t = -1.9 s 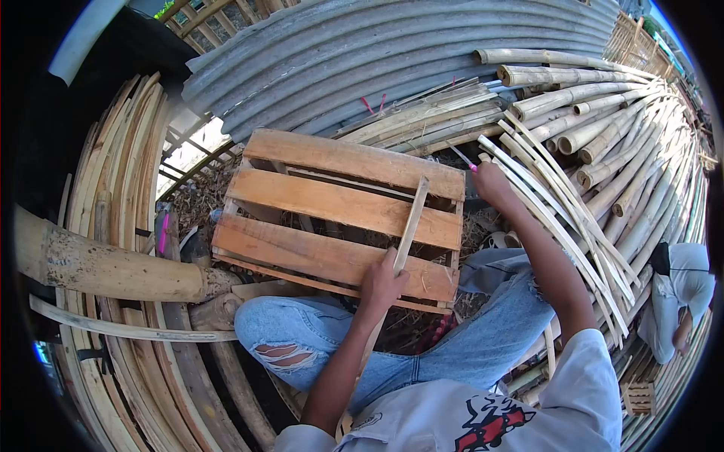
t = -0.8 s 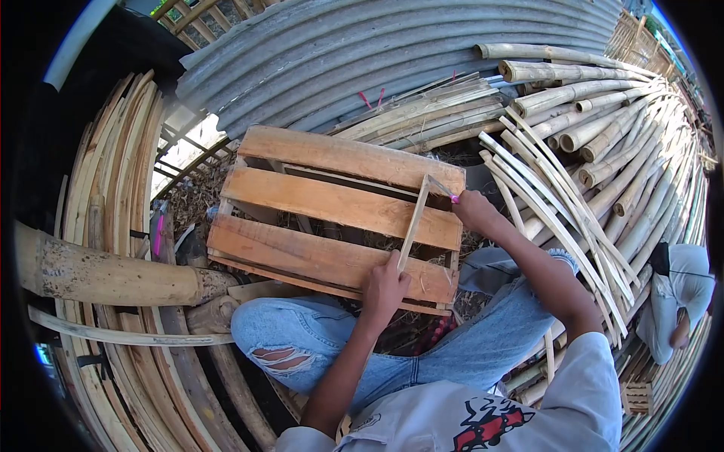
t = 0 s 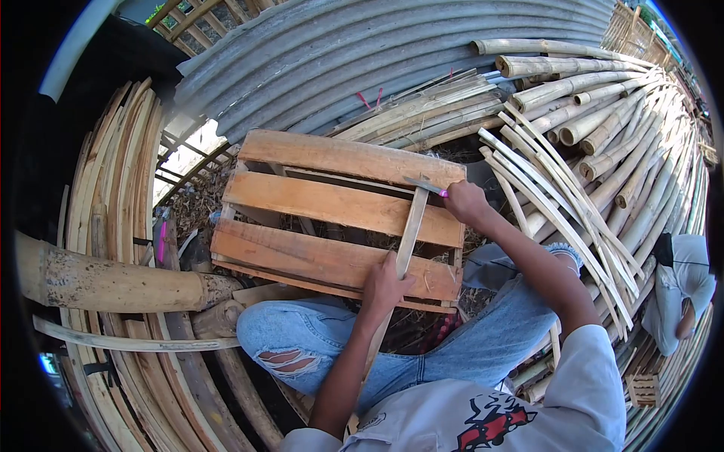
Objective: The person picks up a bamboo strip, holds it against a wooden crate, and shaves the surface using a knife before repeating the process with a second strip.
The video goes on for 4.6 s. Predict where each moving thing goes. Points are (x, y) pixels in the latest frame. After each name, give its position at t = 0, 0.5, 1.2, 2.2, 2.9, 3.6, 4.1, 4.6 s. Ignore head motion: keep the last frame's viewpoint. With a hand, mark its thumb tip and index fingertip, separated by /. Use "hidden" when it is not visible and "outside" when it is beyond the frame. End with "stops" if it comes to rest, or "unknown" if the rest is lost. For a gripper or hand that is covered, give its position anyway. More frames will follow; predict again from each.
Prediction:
pink-handled knife: (436, 190) (435, 197) (448, 172) (440, 164) (275, 236) (269, 242) (266, 246) (237, 260)
flat tan bamboo strip: (399, 272) (401, 268) (400, 278) (341, 285) (106, 261) (107, 282) (108, 295) (136, 324)
left hand: (407, 275)/(397, 272) (408, 272)/(399, 268) (409, 274)/(402, 269) (326, 247)/(361, 260) (36, 223)/(58, 200) unknown
right hand: (445, 196)/(455, 202) (445, 201)/(452, 205) (433, 182)/(436, 195) (423, 167)/(418, 176) (262, 253)/(267, 262) unknown

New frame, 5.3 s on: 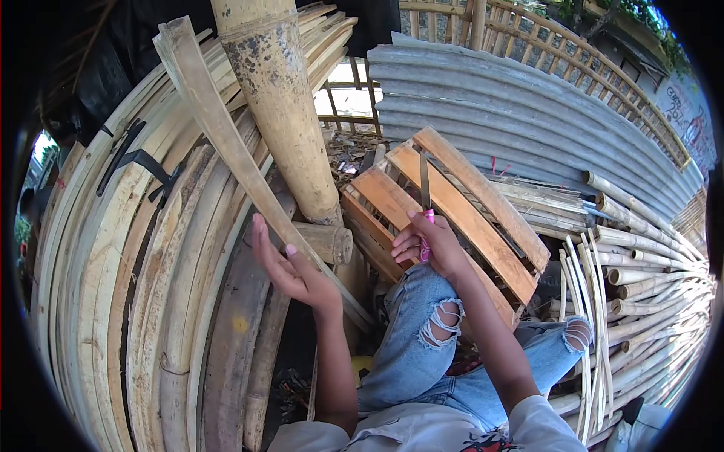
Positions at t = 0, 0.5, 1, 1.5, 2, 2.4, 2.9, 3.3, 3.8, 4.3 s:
pink-handled knife: (427, 208) (487, 224) (533, 234) (556, 242) (598, 252) (607, 256) (605, 258) (614, 255) (615, 244) (608, 247)
pale bamboo strip: hidden hidden (567, 322) (567, 322) (567, 322) (570, 327) (573, 317) (585, 285) (567, 244) (509, 217)
left hand: (282, 248)/(258, 226) (399, 201)/(436, 173) (486, 206)/(514, 203) (525, 233)/(541, 236) (563, 275)/(565, 276) (565, 311)/(570, 309) (569, 297)/(570, 298) (569, 251)/(571, 251) (531, 188)/(537, 188) (454, 172)/(464, 167)
right hand: (412, 212)/(413, 233) (486, 215)/(468, 239) (539, 222)/(517, 226) (552, 232)/(536, 241) (595, 255)/(590, 264) (605, 258)/(598, 270) (603, 259)/(598, 267) (612, 253)/(604, 261) (613, 237)/(606, 246) (606, 239)/(600, 249)

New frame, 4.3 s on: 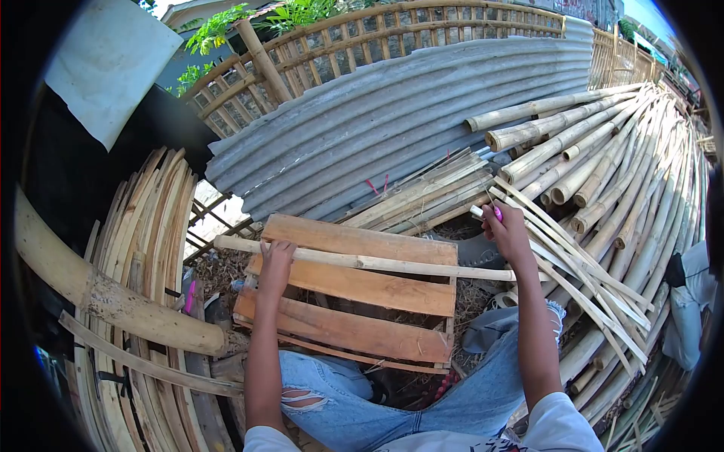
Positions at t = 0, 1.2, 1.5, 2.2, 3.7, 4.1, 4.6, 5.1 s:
pink-handled knife: (497, 211) (457, 215) (422, 215) (420, 219) (427, 231) (422, 226) (420, 250) (423, 257)
pale bamboo strip: (362, 262) (348, 214) (336, 217) (388, 223) (393, 246) (386, 244) (404, 249) (410, 253)
left hand: (288, 258)/(294, 248) (292, 277)/(288, 272) (303, 258)/(307, 270) (352, 258)/(359, 284) (348, 377)/(348, 361) (356, 355)/(348, 347) (381, 357)/(372, 348) (391, 369)/(379, 348)
right hand: (485, 207)/(488, 220) (444, 214)/(436, 226) (409, 215)/(403, 227) (400, 221)/(405, 230) (403, 232)/(403, 232) (406, 235)/(407, 238) (409, 262)/(417, 266) (411, 268)/(417, 269)

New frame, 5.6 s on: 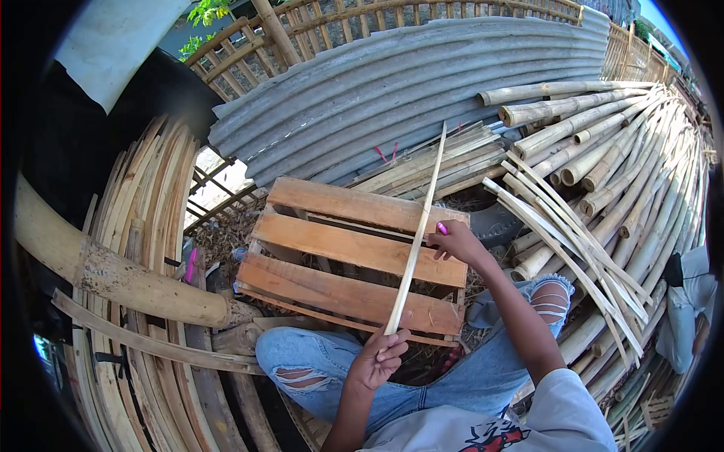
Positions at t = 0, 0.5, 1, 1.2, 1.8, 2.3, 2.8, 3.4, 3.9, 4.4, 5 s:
pink-handled knife: (440, 227) (426, 232) (414, 322) (402, 350) (408, 343) (428, 281) (435, 249) (405, 355) (404, 364) (410, 338) (410, 373)
pale bamboo strip: (424, 218) (419, 225) (406, 244) (410, 251) (406, 250) (413, 245) (419, 243) (422, 248) (419, 254) stops
left hand: (394, 339)/(409, 316) (394, 352)/(413, 320) (402, 355)/(402, 347) (418, 364)/(413, 348) (408, 362)/(405, 354) (414, 367)/(410, 354) (418, 365)/(411, 358) (424, 369)/(421, 355) (417, 374)/(413, 354) (420, 369)/(420, 354) (427, 369)/(425, 351)
right hand: (428, 236)/(434, 240) (423, 242)/(437, 245) (419, 322)/(434, 333) (415, 348)/(429, 354) (413, 346)/(430, 349) (432, 291)/(449, 299) (439, 259)/(456, 267) (415, 355)/(434, 357) (409, 372)/(427, 366) (407, 355)/(428, 349) (414, 374)/(436, 365)

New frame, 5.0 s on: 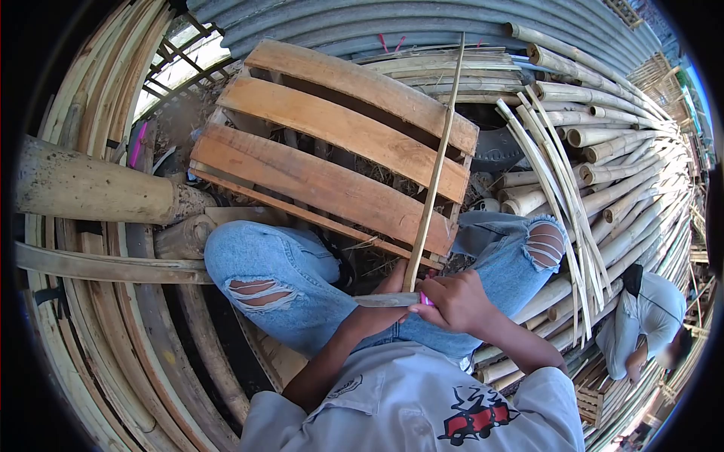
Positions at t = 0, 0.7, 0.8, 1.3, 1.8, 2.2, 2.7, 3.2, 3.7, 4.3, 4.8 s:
pink-handled knife: (405, 299) (406, 296) (402, 297) (405, 304) (414, 261) (413, 260) (439, 204) (422, 222) (382, 263) (404, 254) (426, 218)
left hand: (422, 296)/(419, 272) (419, 287)/(415, 271) (420, 287)/(414, 277) (424, 292)/(419, 278) (422, 292)/(420, 273) (417, 291)/(420, 270) (411, 293)/(408, 263) (413, 286)/(410, 266) (403, 284)/(400, 281) (408, 286)/(408, 270) (407, 287)/(406, 274)
right hand: (412, 302)/(436, 293) (411, 312)/(426, 294) (410, 307)/(422, 289) (412, 311)/(432, 298) (417, 280)/(441, 275) (424, 260)/(447, 263) (438, 222)/(457, 235) (421, 246)/(440, 253) (390, 275)/(412, 268) (417, 251)/(437, 256) (426, 241)/(444, 249)

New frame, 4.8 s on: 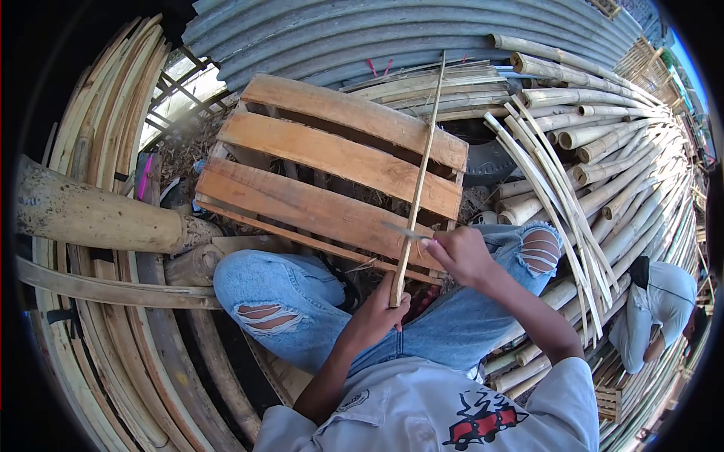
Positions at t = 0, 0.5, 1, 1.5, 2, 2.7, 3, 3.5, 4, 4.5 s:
pink-handled knife: (419, 236) (433, 197) (446, 184) (422, 209) (413, 216) (410, 198) (406, 219) (406, 223) (426, 180) (407, 214)
pale bamboo strip: (423, 169) (426, 165) (429, 166) (434, 161) (430, 158) (428, 142) (418, 147) (425, 144) stops
left hand: (406, 303)/(404, 291) (407, 306)/(403, 293) (409, 305)/(403, 293) (399, 305)/(398, 289) (390, 296)/(387, 289) (389, 235)/(399, 246) (395, 243)/(396, 249) (407, 253)/(411, 236) (403, 257)/(402, 252) (394, 251)/(391, 250)
right hand: (419, 259)/(438, 264) (433, 215)/(451, 230) (440, 201)/(455, 216) (426, 221)/(444, 233) (422, 220)/(439, 229) (415, 203)/(439, 217) (408, 222)/(430, 231) (408, 230)/(431, 231) (425, 196)/(446, 213) (414, 212)/(433, 223)

